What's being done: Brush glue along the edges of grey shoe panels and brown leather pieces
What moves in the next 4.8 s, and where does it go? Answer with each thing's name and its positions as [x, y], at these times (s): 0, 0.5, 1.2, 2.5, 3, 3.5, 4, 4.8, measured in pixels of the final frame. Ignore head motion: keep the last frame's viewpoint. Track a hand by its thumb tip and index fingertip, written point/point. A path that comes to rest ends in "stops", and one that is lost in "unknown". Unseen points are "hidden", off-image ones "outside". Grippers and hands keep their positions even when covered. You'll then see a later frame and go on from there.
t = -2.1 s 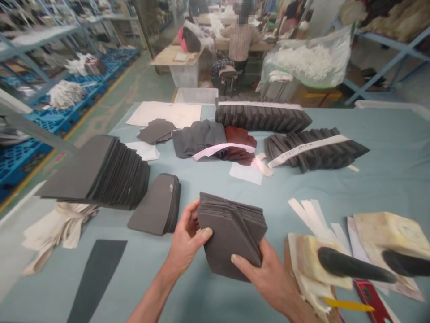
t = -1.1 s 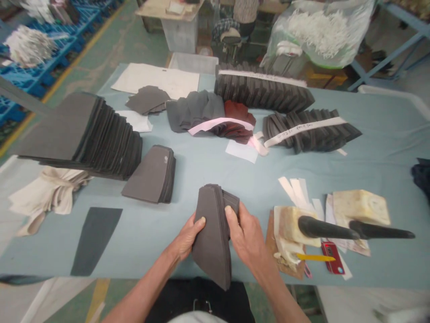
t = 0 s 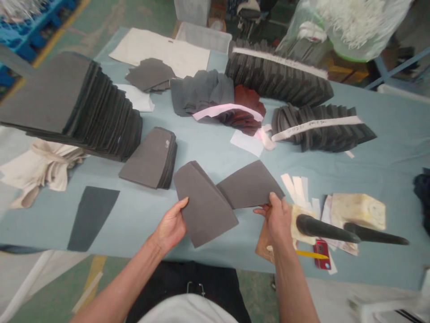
stack of grey shoe panels: [215, 203] [223, 202] [226, 198] [217, 200] [213, 200] [220, 201] [221, 219] [223, 209]
left hand: [189, 199]/[196, 195] [203, 205]/[208, 198] [214, 189]/[212, 186] [196, 208]/[189, 198] [196, 207]/[189, 195] [207, 210]/[202, 184] [212, 231]/[219, 205] [214, 220]/[213, 202]
right hand: [268, 192]/[264, 195] [251, 207]/[245, 202] [234, 212]/[230, 203] [233, 217]/[230, 199] [225, 216]/[224, 200] [225, 215]/[229, 201] [219, 220]/[224, 209] [219, 220]/[221, 211]

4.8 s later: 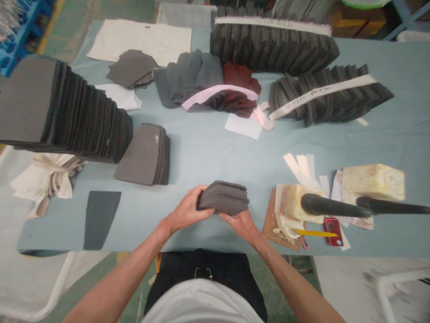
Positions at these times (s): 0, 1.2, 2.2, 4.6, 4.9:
stack of grey shoe panels: [223, 198] [214, 206] [215, 212] [203, 207] [203, 207]
left hand: [212, 211]/[211, 192] [197, 219]/[194, 203] [200, 217]/[200, 204] unknown

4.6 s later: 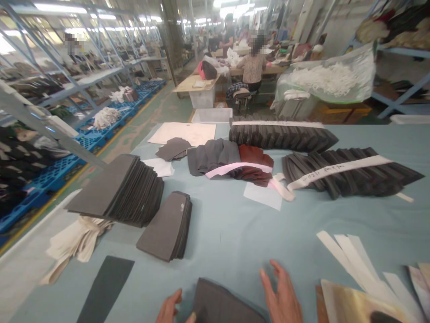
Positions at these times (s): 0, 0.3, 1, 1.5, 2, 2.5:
right hand: [265, 273]/[271, 263] [246, 228]/[250, 223] unknown

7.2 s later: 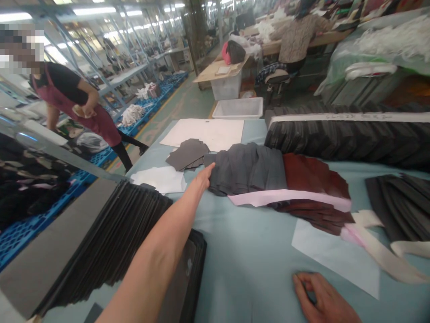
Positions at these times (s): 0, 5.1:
right hand: [297, 281]/[299, 283] [255, 237]/[259, 235]

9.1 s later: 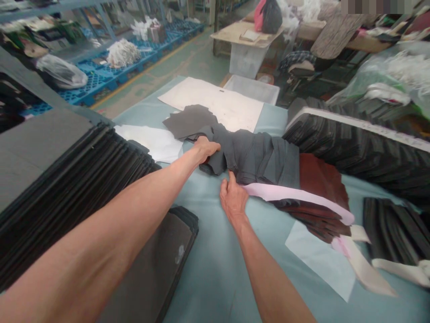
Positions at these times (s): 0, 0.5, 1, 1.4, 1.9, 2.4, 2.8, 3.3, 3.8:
right hand: [226, 181]/[231, 173] [216, 183]/[222, 178] [276, 182]/[237, 191] outside unknown

